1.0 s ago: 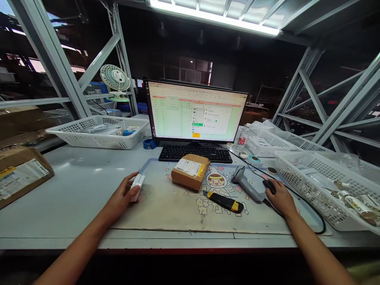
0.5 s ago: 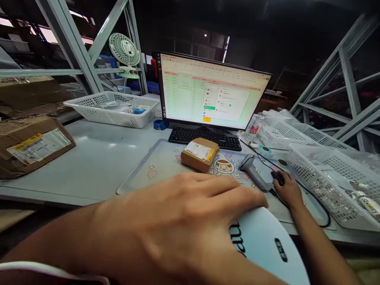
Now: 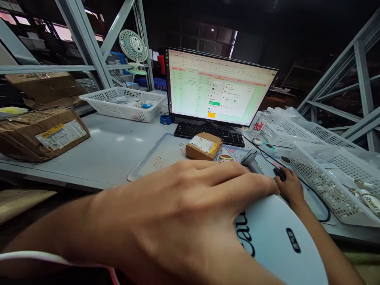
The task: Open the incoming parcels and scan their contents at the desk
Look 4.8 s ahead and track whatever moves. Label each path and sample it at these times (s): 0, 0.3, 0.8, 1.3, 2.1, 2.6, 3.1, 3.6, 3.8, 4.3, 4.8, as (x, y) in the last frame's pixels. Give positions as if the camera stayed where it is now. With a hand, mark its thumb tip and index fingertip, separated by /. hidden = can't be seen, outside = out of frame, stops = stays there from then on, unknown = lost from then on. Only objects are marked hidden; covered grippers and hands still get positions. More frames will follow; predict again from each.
round white jar with blue label: (279, 244) (205, 191) (152, 155) (153, 156) (154, 156) (154, 156) (154, 157) (146, 152) (149, 152) (145, 152) (144, 153)
left hand: outside/(334, 206) (200, 231)/(223, 150) (151, 150)/(151, 141) (153, 152)/(154, 144) (153, 153)/(155, 145) (153, 153)/(155, 146) (154, 153)/(156, 147) (141, 146)/(149, 142) (145, 147)/(150, 141) (136, 141)/(150, 148) (129, 142)/(143, 147)

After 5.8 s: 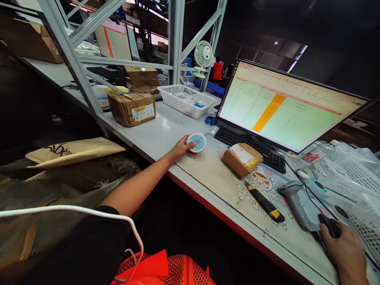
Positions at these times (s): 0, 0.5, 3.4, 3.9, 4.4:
small cardboard parcel with white and yellow label: (242, 159) (242, 159) outside outside (244, 173)
left hand: (197, 142)/(195, 139) (193, 136)/(189, 136) unknown
right hand: (322, 221)/(331, 220) (322, 221)/(331, 218) outside outside (225, 197)/(224, 186)

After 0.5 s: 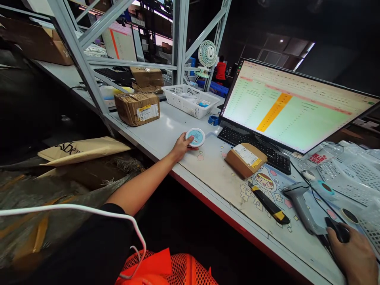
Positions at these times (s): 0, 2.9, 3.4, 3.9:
small cardboard parcel with white and yellow label: (246, 160) hidden outside (248, 174)

